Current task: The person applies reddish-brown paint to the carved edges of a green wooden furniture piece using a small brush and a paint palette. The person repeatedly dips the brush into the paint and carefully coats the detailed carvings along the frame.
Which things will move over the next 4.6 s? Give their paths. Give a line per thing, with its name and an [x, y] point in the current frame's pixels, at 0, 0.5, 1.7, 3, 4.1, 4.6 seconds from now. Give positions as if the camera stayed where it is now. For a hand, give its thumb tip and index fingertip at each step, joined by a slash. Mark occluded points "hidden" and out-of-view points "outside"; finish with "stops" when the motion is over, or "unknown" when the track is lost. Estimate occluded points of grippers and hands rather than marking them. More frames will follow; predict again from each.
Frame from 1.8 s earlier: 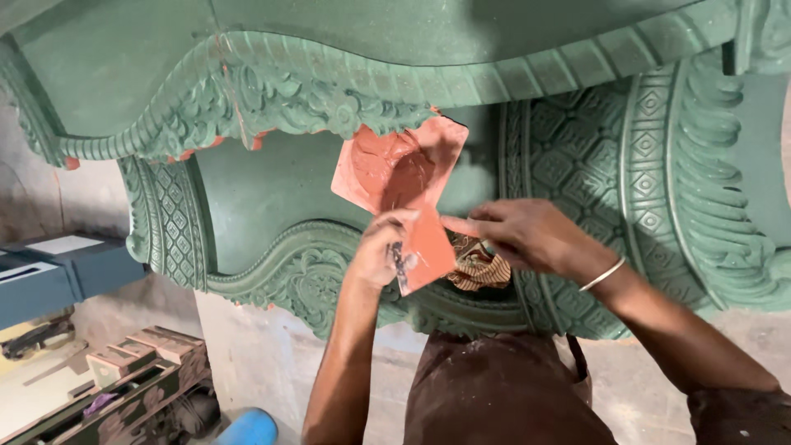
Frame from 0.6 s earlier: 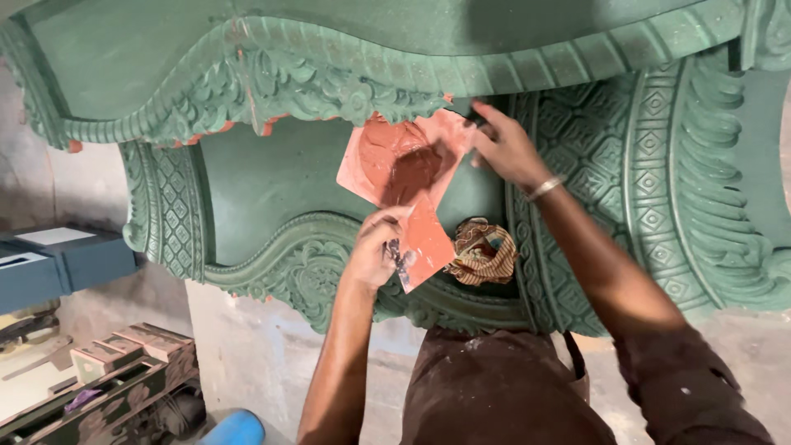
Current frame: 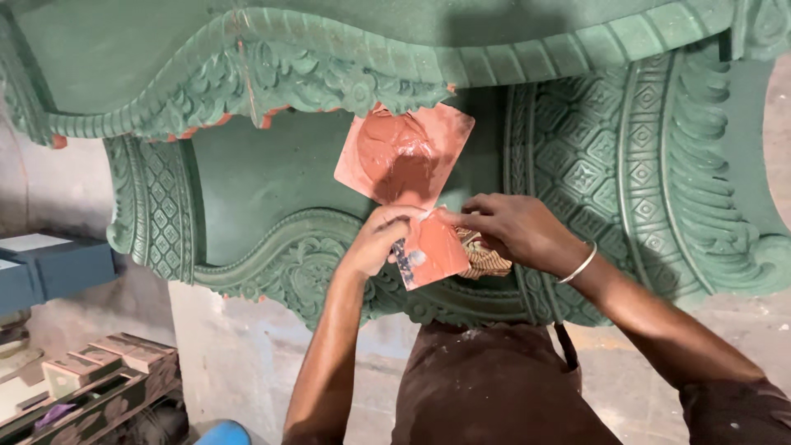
small metal scraper coated in reddish paste: [431, 251] [378, 220] [337, 232] [336, 236] [349, 261] [377, 242]
left hand: [407, 229]/[425, 217] [350, 217]/[370, 196] [316, 222]/[336, 204] [311, 228]/[333, 211] [318, 249]/[339, 236] [345, 234]/[365, 214]
right hand: [481, 237]/[440, 213] [436, 159]/[445, 125] [406, 115]/[445, 96] [416, 100]/[446, 86] [364, 274]/[324, 229] [414, 244]/[400, 220]

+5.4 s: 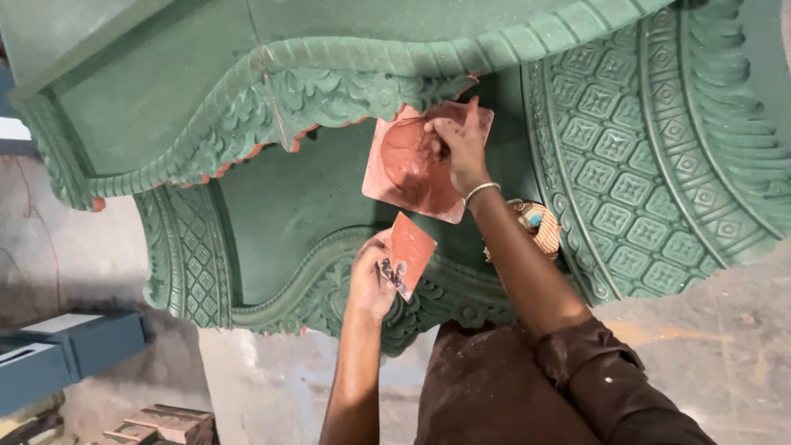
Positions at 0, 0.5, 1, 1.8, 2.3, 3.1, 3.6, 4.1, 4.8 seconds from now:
small metal scraper coated in reddish paste: [409, 255] [404, 259] [412, 268] [365, 254] [372, 260] stops
left hand: [385, 254]/[403, 231] [380, 259]/[395, 236] [384, 256]/[400, 245] [341, 250]/[358, 232] [348, 256]/[365, 237] [349, 256]/[365, 239] stops
right hand: [439, 120]/[473, 93] [438, 106]/[480, 88] [458, 275]/[410, 259] [430, 106]/[436, 105] [423, 111]/[451, 93] [417, 128]/[447, 100] [410, 129]/[451, 99] [436, 93]/[438, 92] [425, 111]/[431, 103]

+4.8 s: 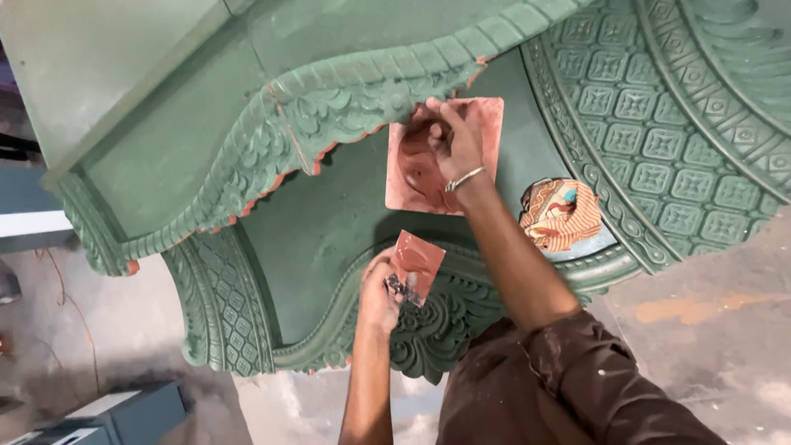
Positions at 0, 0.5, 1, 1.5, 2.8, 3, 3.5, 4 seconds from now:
small metal scraper coated in reddish paste: [415, 267] [424, 266] [426, 267] [421, 267] [450, 296] [441, 284] [442, 345] [512, 421]
left hand: [393, 270]/[404, 251] [399, 263]/[413, 244] [399, 266]/[411, 246] [394, 268]/[407, 249] [417, 277]/[439, 259] [409, 280]/[425, 262] [419, 343]/[432, 318] [474, 417]/[487, 392]
right hand: [440, 106]/[443, 99] [438, 110]/[455, 89] [434, 119]/[459, 91] [433, 111]/[440, 99] [488, 287]/[428, 285] [491, 312]/[449, 309] [497, 342]/[440, 334] [552, 405]/[489, 394]

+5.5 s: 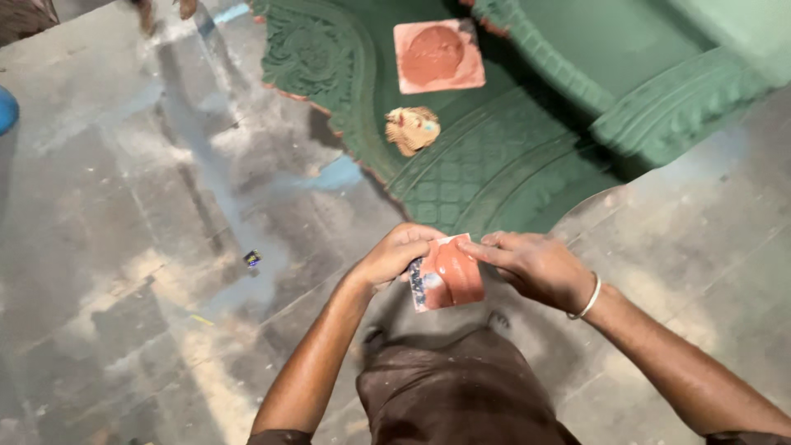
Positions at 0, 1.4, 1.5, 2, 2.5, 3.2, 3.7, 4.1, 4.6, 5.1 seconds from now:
small metal scraper coated in reddish paste: [447, 273] [503, 63] [504, 64] [500, 61] [495, 59] [495, 51] [486, 58] [487, 62] [486, 62] [504, 52]
left hand: [431, 246]/[450, 248] [479, 73]/[486, 62] [481, 74]/[488, 64] [477, 72]/[483, 64] [474, 70]/[479, 62] [475, 59]/[484, 48] [464, 73]/[469, 64] [467, 76]/[470, 67] [467, 74]/[471, 66] [484, 55]/[491, 43]
right hand: [506, 265]/[462, 243] [493, 4]/[469, 18] outside/[478, 12] outside/[471, 10] outside/[479, 15] [515, 22]/[482, 38] outside/[478, 15] outside/[472, 16] [492, 14]/[479, 25] [514, 25]/[477, 36]

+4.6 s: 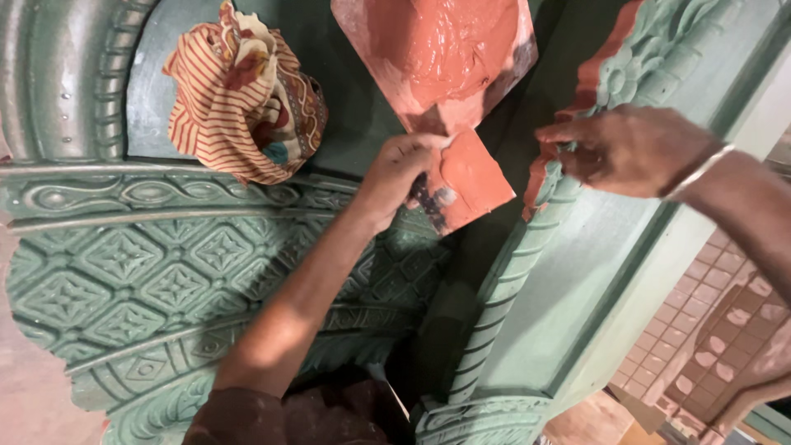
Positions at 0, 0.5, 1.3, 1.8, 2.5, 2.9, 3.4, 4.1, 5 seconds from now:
small metal scraper coated in reddish paste: [466, 182] [493, 242] [470, 209] [457, 186] [460, 186] [478, 194] [483, 228] [470, 204] [462, 210]
left hand: [433, 153]/[451, 147] [476, 202]/[503, 194] [451, 171]/[478, 166] [417, 164]/[440, 154] [418, 162]/[441, 152] [442, 167]/[462, 161] [468, 195]/[504, 194] [440, 169]/[467, 167] [437, 182]/[468, 173]
right hand: [561, 170]/[532, 136] [549, 270]/[515, 199] [549, 215]/[504, 180] [601, 149]/[553, 128] [611, 186]/[576, 153] [609, 182]/[588, 161] [600, 261]/[571, 214] [573, 124]/[565, 132] [601, 160]/[552, 138]

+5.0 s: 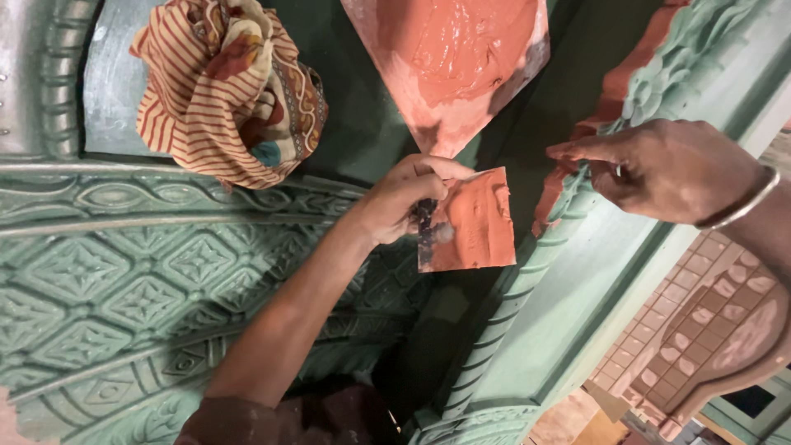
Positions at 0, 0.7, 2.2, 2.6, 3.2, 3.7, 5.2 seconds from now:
small metal scraper coated in reddish paste: [467, 222] [462, 221] [465, 223] [470, 224] [463, 227] [461, 230] [448, 238]
left hand: [442, 191]/[474, 182] [435, 188]/[465, 185] [438, 185]/[467, 183] [444, 189]/[470, 186] [437, 189]/[461, 188] [439, 192]/[462, 193] [427, 200]/[454, 201]
right hand: [616, 175]/[565, 148] [624, 165]/[581, 151] [612, 149]/[568, 130] [622, 140]/[588, 110] [631, 137]/[604, 116] [585, 139]/[565, 132] [622, 198]/[585, 150]

